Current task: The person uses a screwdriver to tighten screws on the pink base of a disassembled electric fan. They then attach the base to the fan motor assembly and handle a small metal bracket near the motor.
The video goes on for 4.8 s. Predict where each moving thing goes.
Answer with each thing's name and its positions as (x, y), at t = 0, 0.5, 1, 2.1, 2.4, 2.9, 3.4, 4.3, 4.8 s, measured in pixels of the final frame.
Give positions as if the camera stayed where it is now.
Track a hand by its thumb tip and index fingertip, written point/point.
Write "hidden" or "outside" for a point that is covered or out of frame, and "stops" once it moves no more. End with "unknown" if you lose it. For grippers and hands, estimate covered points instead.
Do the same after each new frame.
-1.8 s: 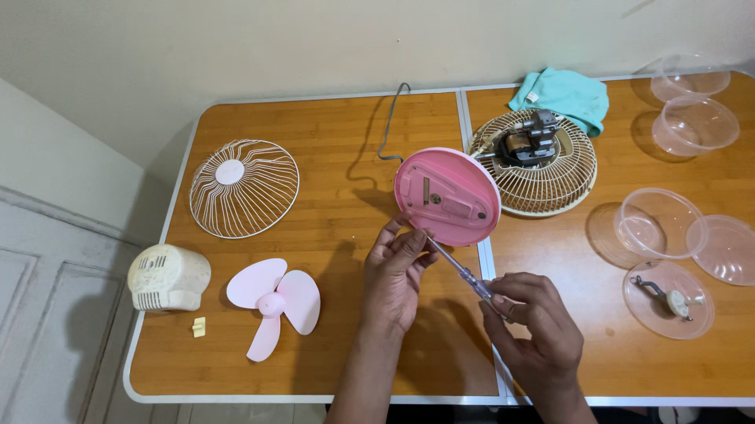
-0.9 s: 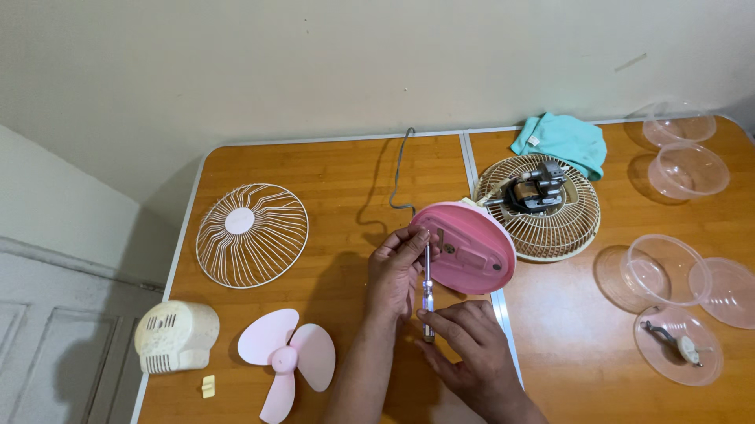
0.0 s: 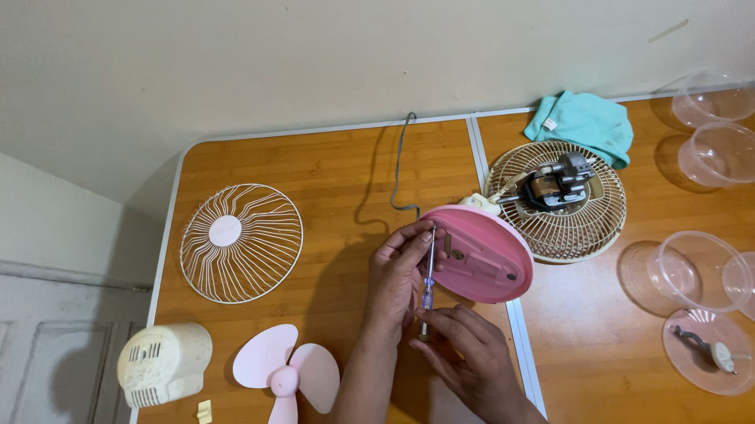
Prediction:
purple-handled screwdriver: (428, 285) (429, 281) (428, 281) (428, 282) (427, 280) (431, 272) (433, 274) (444, 278) (453, 276)
right hand: (413, 346)/(423, 314) (413, 343)/(422, 310) (413, 342)/(422, 309) (412, 343)/(421, 308) (412, 340)/(423, 305) (421, 333)/(429, 299) (422, 331)/(433, 298) (460, 330)/(462, 295) (477, 325)/(477, 294)

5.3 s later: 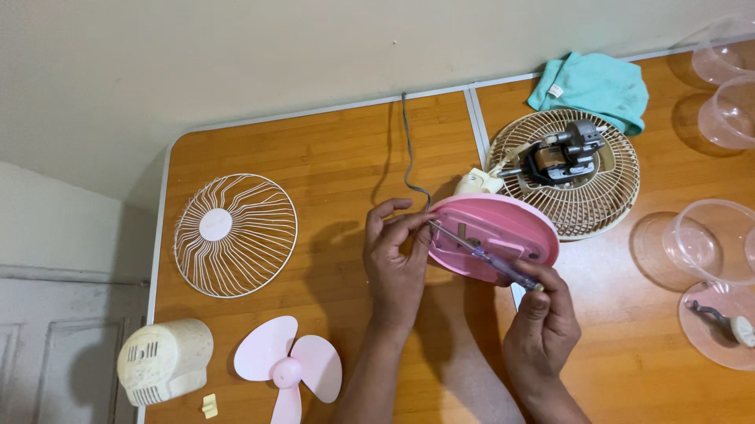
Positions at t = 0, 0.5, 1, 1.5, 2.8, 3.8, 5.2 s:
purple-handled screwdriver: (484, 254) (518, 266) (548, 272) (558, 278) (557, 281) (540, 293) (508, 305)
pink fan base with attached motor and rear grille: (491, 237) (503, 238) (528, 239) (540, 238) stops
left hand: (430, 226)/(433, 214) (455, 239)/(460, 225) (478, 248)/(480, 237) (483, 253)/(485, 240) (483, 250)/(483, 240) (478, 250)/(486, 238) (485, 254)/(494, 238)
right hand: (535, 295)/(521, 265) (582, 314)/(560, 275) (630, 314)/(600, 282) (640, 324)/(614, 289) (636, 330)/(629, 306) (580, 363)/(590, 329) (497, 338)/(526, 347)

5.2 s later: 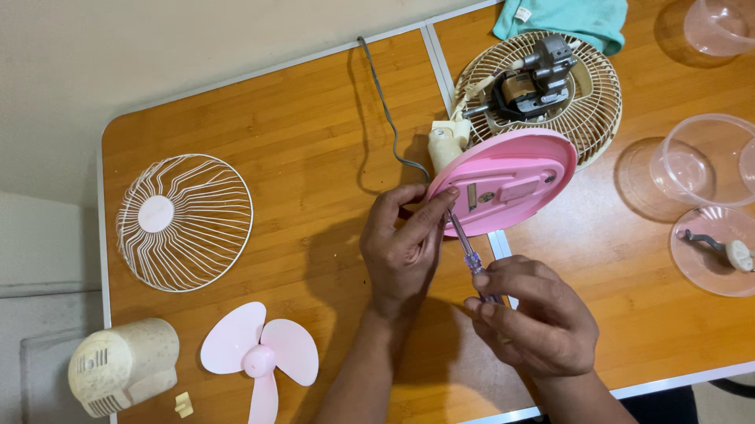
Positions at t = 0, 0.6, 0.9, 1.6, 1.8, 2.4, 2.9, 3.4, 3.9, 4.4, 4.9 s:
purple-handled screwdriver: (472, 259) (476, 251) (477, 254) (489, 264) (489, 263) (481, 259) (482, 256) (476, 263) (469, 263) (466, 256) (471, 250)
right hand: (464, 296)/(492, 302) (467, 290)/(483, 294) (474, 289)/(497, 295) (492, 297)/(525, 307) (490, 293)/(521, 306) (482, 289)/(512, 299) (478, 289)/(505, 297) (464, 297)/(487, 307) (460, 299)/(478, 310) (457, 299)/(470, 306) (464, 289)/(479, 300)

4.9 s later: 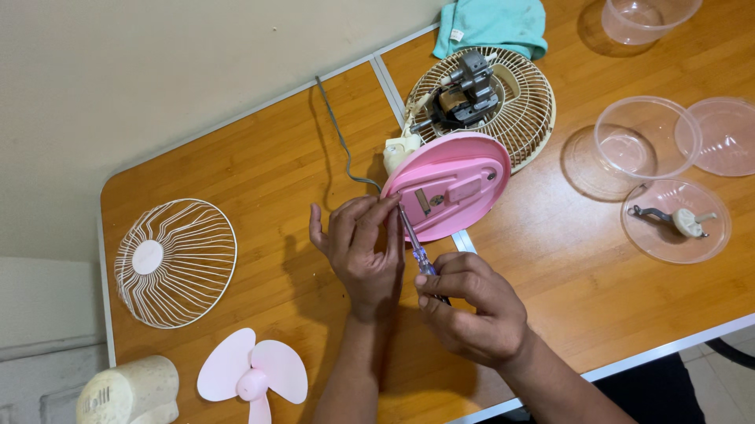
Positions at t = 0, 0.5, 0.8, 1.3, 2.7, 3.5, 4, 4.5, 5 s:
purple-handled screwdriver: (420, 254) (422, 255) (422, 254) (424, 253) (430, 248) (437, 242) (437, 244) stops
left hand: (397, 210)/(395, 199) (397, 210)/(395, 200) (397, 211)/(394, 200) (398, 211)/(394, 198) (400, 211)/(394, 198) (398, 211)/(394, 198) (415, 217)/(396, 201) stops
right hand: (419, 292)/(430, 301) (420, 293)/(430, 297) (425, 293)/(431, 295) (424, 293)/(435, 296) (434, 286)/(441, 285) (440, 272)/(461, 273) (433, 276)/(468, 265) (429, 286)/(444, 264) (436, 276)/(454, 278)

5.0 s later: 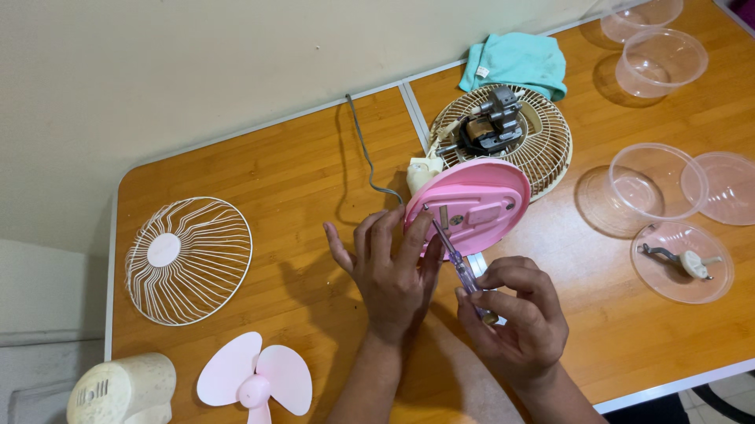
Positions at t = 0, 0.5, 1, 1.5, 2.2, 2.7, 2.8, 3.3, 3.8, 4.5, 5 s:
purple-handled screwdriver: (459, 264) (451, 264) stops
right hand: (457, 292)/(480, 293) (440, 303)/(476, 284) (449, 287)/(482, 288) (450, 297)/(464, 275) (449, 288)/(470, 279) (447, 297)/(461, 281) (446, 291)/(463, 281) (438, 302)/(456, 279) (439, 295)/(469, 284) (441, 302)/(468, 278) (437, 303)/(470, 282)

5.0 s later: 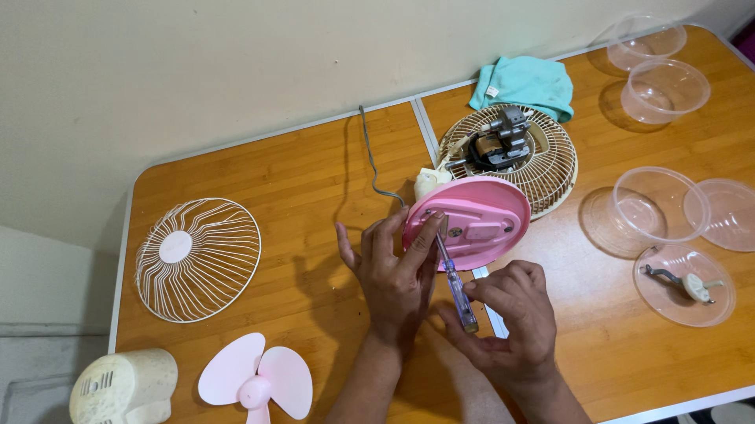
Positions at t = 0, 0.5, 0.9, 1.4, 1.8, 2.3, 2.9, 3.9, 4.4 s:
right hand: (441, 307)/(474, 287) (439, 313)/(471, 291) (445, 303)/(474, 293) (446, 302)/(474, 294) (447, 301)/(475, 293) (448, 300)/(482, 288) (454, 297)/(488, 295) (448, 307)/(485, 289) (453, 301)/(482, 290)

